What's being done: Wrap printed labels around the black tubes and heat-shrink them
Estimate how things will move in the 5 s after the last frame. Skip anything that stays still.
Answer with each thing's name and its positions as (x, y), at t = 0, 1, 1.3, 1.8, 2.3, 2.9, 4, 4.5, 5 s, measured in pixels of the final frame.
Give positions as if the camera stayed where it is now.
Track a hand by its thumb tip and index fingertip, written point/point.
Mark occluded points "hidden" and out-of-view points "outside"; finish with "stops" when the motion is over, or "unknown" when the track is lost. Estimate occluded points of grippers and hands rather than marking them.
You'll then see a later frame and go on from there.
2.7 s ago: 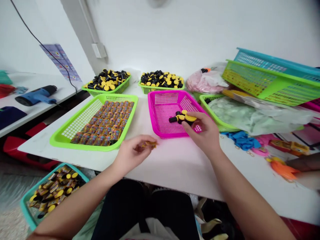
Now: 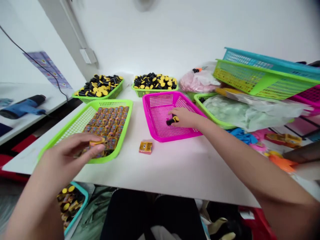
black tube with yellow cap: (173, 120) (180, 123) (182, 123) (182, 125) (190, 127) (186, 139) (169, 140) (168, 145) (168, 141)
orange printed label sleeve: (146, 146) (146, 146) (147, 146) (149, 145) (167, 135) (164, 141) (160, 143) (163, 145) (162, 143)
left hand: (105, 147)/(103, 143) (143, 156)/(148, 151) (144, 157)/(151, 152) (144, 154)/(146, 157) (165, 133)/(164, 136) (162, 141)/(163, 151) (171, 149)/(168, 128) (171, 153)/(160, 119) (176, 150)/(155, 117)
right hand: (174, 124)/(170, 118) (180, 129)/(184, 119) (180, 129)/(183, 118) (181, 132)/(183, 121) (193, 132)/(193, 120) (189, 142)/(188, 131) (171, 145)/(173, 136) (176, 148)/(167, 139) (167, 152)/(168, 136)

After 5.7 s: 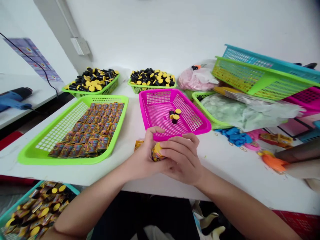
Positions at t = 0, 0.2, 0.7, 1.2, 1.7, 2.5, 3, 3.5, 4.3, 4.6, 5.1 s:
black tube with yellow cap: (158, 152) (153, 151) (70, 144) (73, 146) (78, 148) stops
black tube with yellow cap: hidden hidden (174, 118) (202, 105) (189, 120) (192, 133) (186, 137) (171, 141) (161, 150) (157, 153) (154, 155)
orange printed label sleeve: (156, 155) (151, 155) (70, 145) (73, 147) (78, 148) stops
orange printed label sleeve: hidden hidden (140, 148) (140, 148) (141, 144) (174, 146) (172, 143) (162, 144) (160, 154) (156, 158) (152, 158)
left hand: (175, 163)/(165, 136) (163, 159)/(154, 136) (73, 137)/(73, 137) (80, 144)/(85, 134) (133, 157)/(146, 149) (171, 148)/(172, 146) (167, 146)/(173, 136) (171, 149)/(172, 132) (174, 159)/(171, 131) (173, 166)/(171, 130) (159, 159)/(153, 146)
right hand: (162, 161)/(161, 153) (157, 163)/(154, 155) (174, 124)/(171, 118) (195, 108)/(200, 97) (185, 123)/(189, 112) (196, 133)/(195, 122) (190, 136)/(189, 125) (177, 149)/(177, 138) (162, 160)/(161, 145) (161, 163)/(157, 150) (160, 159)/(159, 150)

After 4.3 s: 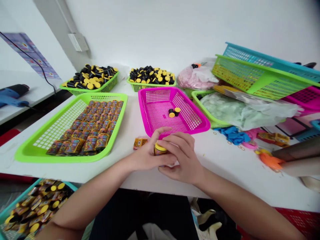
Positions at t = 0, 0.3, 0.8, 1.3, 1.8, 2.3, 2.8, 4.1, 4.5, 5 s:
black tube with yellow cap: (161, 149) (157, 152) (153, 153) (39, 136) hidden hidden hidden hidden hidden hidden
black tube with yellow cap: hidden hidden hidden (173, 114) (179, 113) (178, 132) (179, 138) (163, 157) (163, 154) (161, 160)
orange printed label sleeve: (159, 152) (155, 156) (151, 156) (39, 138) hidden hidden hidden hidden hidden hidden
orange printed label sleeve: hidden hidden hidden (141, 143) (141, 143) (141, 142) (141, 143) (154, 160) (156, 156) (160, 162)
left hand: (174, 158)/(171, 129) (172, 164)/(170, 128) (159, 157)/(152, 144) (48, 131)/(45, 131) (76, 136)/(79, 129) (137, 152)/(144, 147) (134, 156)/(144, 148) (162, 167)/(155, 140) (163, 166)/(149, 136) (177, 166)/(159, 134)
right hand: (161, 158)/(160, 143) (160, 161)/(156, 149) (159, 157)/(158, 148) (176, 120)/(170, 114) (174, 119)/(176, 115) (178, 139)/(176, 140) (177, 146)/(179, 133) (165, 167)/(163, 151) (166, 161)/(177, 158) (163, 169)/(165, 156)

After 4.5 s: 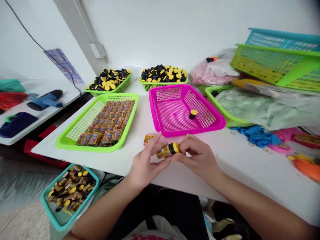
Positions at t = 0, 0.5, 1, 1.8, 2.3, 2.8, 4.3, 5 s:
black tube with yellow cap: (170, 149) (168, 154) (167, 157) (83, 138) hidden hidden hidden hidden
black tube with yellow cap: (193, 115) (193, 115) (193, 115) (192, 114) (192, 117) (189, 119) (164, 157) (161, 158)
orange printed label sleeve: (163, 152) (167, 157) (167, 159) (85, 140) hidden hidden hidden hidden
orange printed label sleeve: (150, 139) (150, 139) (150, 139) (150, 139) (150, 138) (148, 138) (157, 164) (152, 160)
left hand: (170, 161)/(156, 133) (182, 161)/(166, 130) (176, 166)/(171, 145) (101, 134)/(99, 126) (147, 148)/(154, 142) (143, 150)/(157, 138) (157, 168)/(162, 162) (159, 164)/(156, 139)
right hand: (171, 156)/(184, 154) (169, 164)/(170, 150) (166, 171)/(167, 157) (189, 116)/(190, 114) (192, 120)/(192, 114) (189, 123)/(190, 115) (171, 156)/(170, 149) (165, 167)/(163, 155)

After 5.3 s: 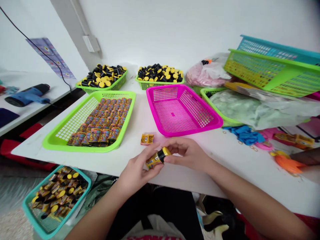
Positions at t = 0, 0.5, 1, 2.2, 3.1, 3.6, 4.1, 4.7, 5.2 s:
black tube with yellow cap: (159, 157) (158, 151) (160, 160) (151, 166) hidden hidden hidden hidden hidden
orange printed label sleeve: (153, 161) (155, 154) (158, 164) (149, 170) hidden hidden hidden hidden hidden
lime green basket of labeled tubes: (95, 121) (95, 121) (95, 121) (95, 121) (95, 121) (95, 121) (95, 121) (95, 121) (81, 109)
left hand: (160, 166)/(158, 144) (162, 155)/(146, 131) (180, 169)/(161, 132) (157, 179)/(150, 158) (50, 195)/(56, 176) outside/(54, 235) (71, 149)/(61, 151) (46, 149)/(53, 142) (20, 133)/(50, 118)
right hand: (165, 162)/(162, 150) (160, 167)/(158, 149) (159, 177)/(161, 159) (164, 169)/(166, 161) (152, 159)/(146, 146) (151, 156)/(147, 140) (152, 158)/(151, 143) unknown

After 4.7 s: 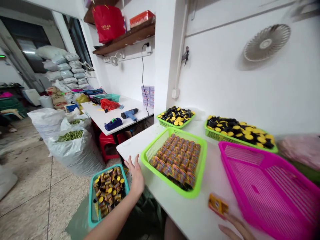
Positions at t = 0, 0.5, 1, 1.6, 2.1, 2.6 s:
lime green basket of labeled tubes: (175, 159) (170, 146) (86, 136) outside hidden hidden
dark blue tape dispenser: (114, 123) (114, 123) (114, 123) (114, 123) (118, 128) (122, 133)
left hand: (138, 160)/(138, 155) (143, 150)/(149, 142) (3, 156)/(46, 145) unknown

